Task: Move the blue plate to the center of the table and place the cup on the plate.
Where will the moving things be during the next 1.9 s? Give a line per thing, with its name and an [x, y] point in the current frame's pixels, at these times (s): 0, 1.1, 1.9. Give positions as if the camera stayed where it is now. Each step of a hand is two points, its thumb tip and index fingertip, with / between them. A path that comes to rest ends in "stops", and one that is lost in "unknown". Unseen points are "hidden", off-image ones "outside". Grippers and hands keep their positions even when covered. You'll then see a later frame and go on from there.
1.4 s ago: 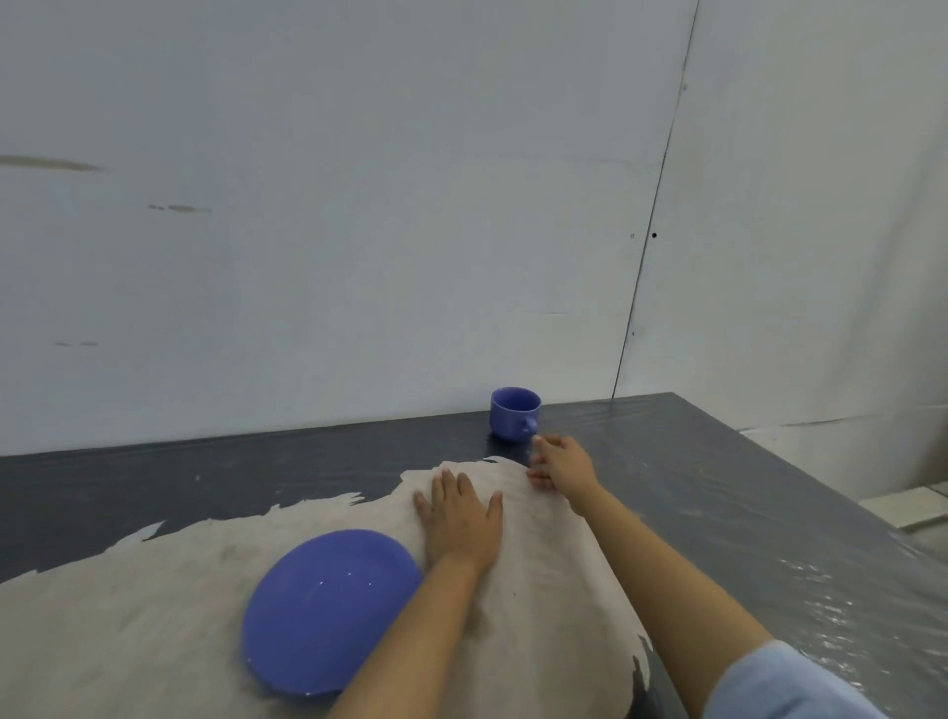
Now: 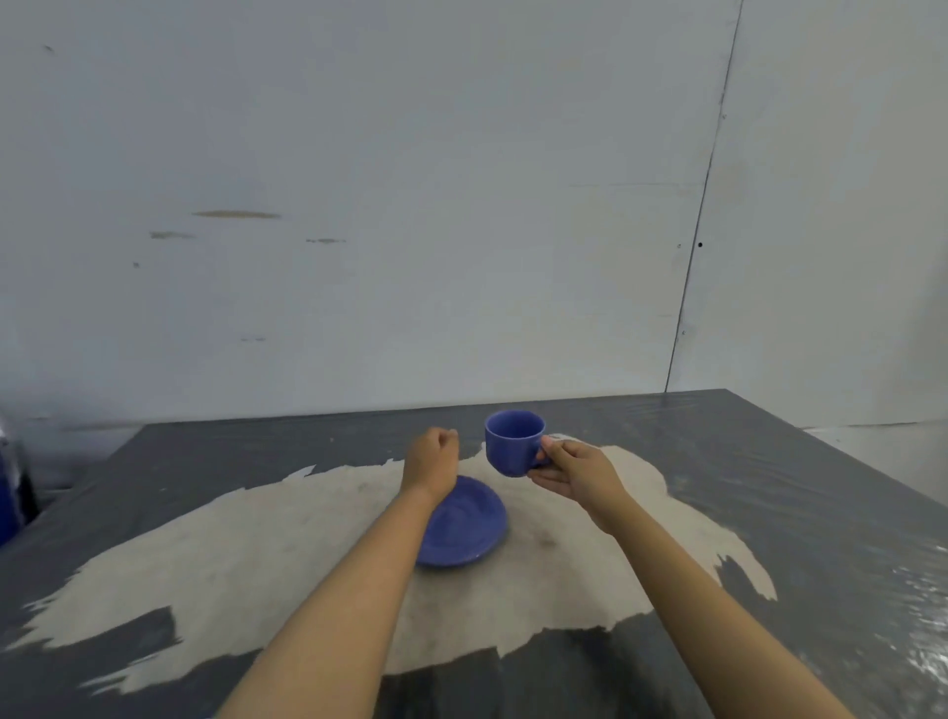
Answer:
blue cup: [514, 442] [443, 498] [442, 501]
left hand: [449, 431]/[455, 446] [376, 514]/[372, 500] [377, 502]/[378, 504]
right hand: [544, 441]/[533, 458] [459, 506]/[452, 516] [468, 501]/[480, 516]

